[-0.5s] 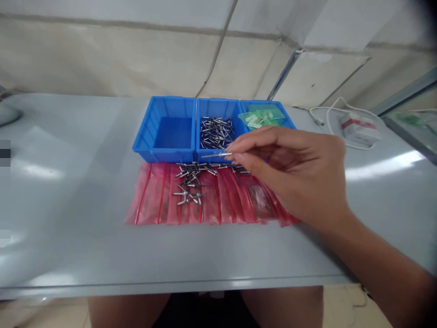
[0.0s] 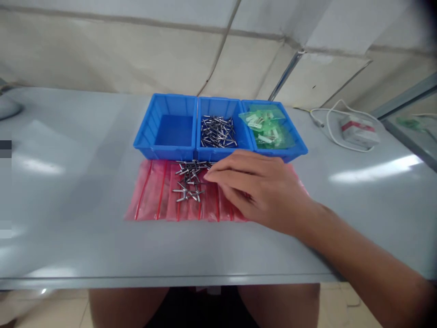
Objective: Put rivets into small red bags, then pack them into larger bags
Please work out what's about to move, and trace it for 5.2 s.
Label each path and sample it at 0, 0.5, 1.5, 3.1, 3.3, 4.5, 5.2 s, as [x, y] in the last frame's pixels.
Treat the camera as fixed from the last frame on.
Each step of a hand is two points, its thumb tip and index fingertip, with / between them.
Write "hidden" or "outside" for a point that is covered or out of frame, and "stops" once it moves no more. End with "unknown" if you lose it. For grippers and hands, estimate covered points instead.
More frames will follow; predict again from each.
right hand: [223, 177]/[207, 184] [205, 189]/[196, 187] [248, 143]/[257, 134] unknown

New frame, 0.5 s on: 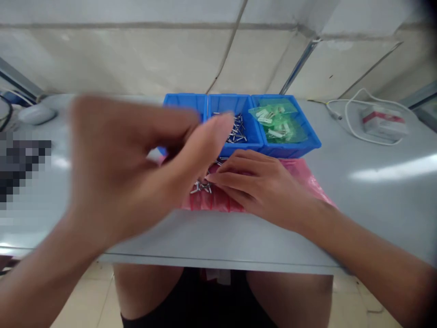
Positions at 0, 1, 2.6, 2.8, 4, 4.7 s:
right hand: [217, 183]/[208, 181] [258, 138]/[267, 129] unknown

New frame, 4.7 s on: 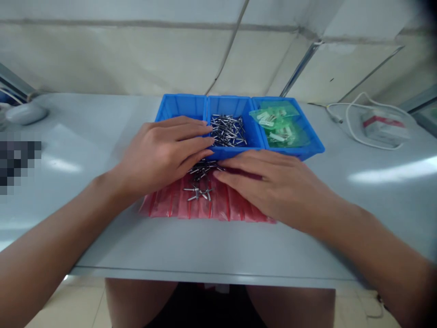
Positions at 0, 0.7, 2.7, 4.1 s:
right hand: [240, 178]/[220, 176] [224, 191]/[214, 194] [217, 184]/[202, 184] [245, 151]/[224, 147]

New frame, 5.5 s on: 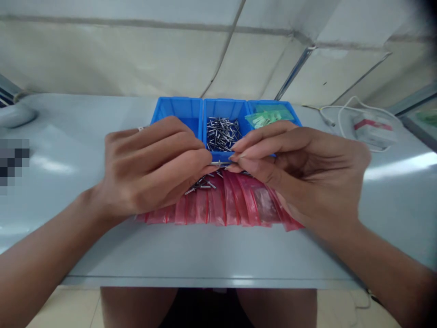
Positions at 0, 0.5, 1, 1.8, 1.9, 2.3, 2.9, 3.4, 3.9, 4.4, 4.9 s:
silver rivet: hidden hidden hidden [229, 162] [232, 160] [242, 133] hidden hidden hidden hidden hidden
left hand: [208, 164]/[206, 166] [210, 174]/[197, 173] [187, 156]/[179, 172] [206, 166]/[211, 169] [210, 170]/[210, 168] [201, 162]/[202, 152] [198, 154]/[202, 151] [199, 155]/[205, 151] [198, 153]/[205, 150] stops
right hand: [239, 162]/[244, 158] [238, 162]/[243, 161] [225, 185]/[205, 183] [242, 155]/[244, 156] [242, 156]/[244, 156] [268, 134]/[251, 129] [213, 197]/[206, 201] [216, 194]/[197, 198] [242, 149]/[241, 139] [255, 135]/[248, 112] [231, 188]/[216, 191]

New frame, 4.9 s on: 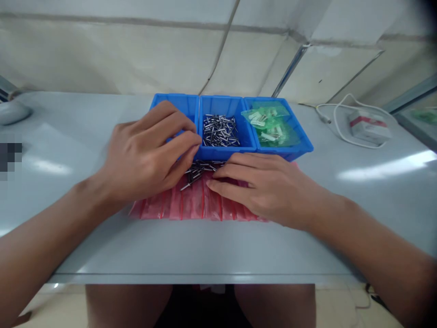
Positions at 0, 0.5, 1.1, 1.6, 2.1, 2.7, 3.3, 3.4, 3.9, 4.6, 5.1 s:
right hand: [226, 183]/[212, 186] [214, 189]/[196, 186] [211, 185]/[195, 184] [232, 154]/[220, 165] [237, 155]/[216, 155] [219, 182]/[199, 175] [217, 175]/[203, 179] [221, 166]/[210, 173] [236, 136]/[244, 147] [238, 156]/[238, 172] [264, 173]/[242, 174]

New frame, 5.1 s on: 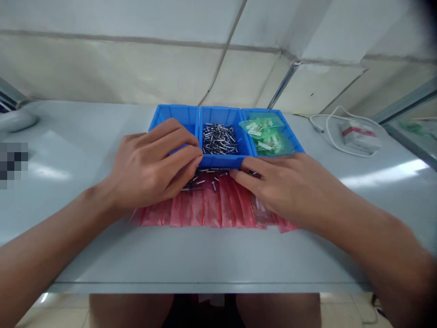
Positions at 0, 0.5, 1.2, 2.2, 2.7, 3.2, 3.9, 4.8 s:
silver rivet: hidden hidden [221, 166] [228, 117] hidden hidden hidden hidden
silver rivet: hidden hidden hidden hidden hidden [225, 160] [234, 146] hidden
left hand: [192, 161]/[200, 162] [193, 161]/[204, 161] [201, 171]/[199, 171] [191, 154]/[194, 153] [197, 160]/[197, 163] [208, 166]/[205, 165] [201, 162]/[182, 175] [191, 152]/[168, 178]
right hand: [262, 180]/[241, 180] [231, 184]/[241, 189] [232, 164]/[239, 160] [258, 135]/[251, 100] [231, 178]/[215, 181] [236, 161]/[238, 156] [242, 151]/[243, 139] [213, 197]/[198, 200]

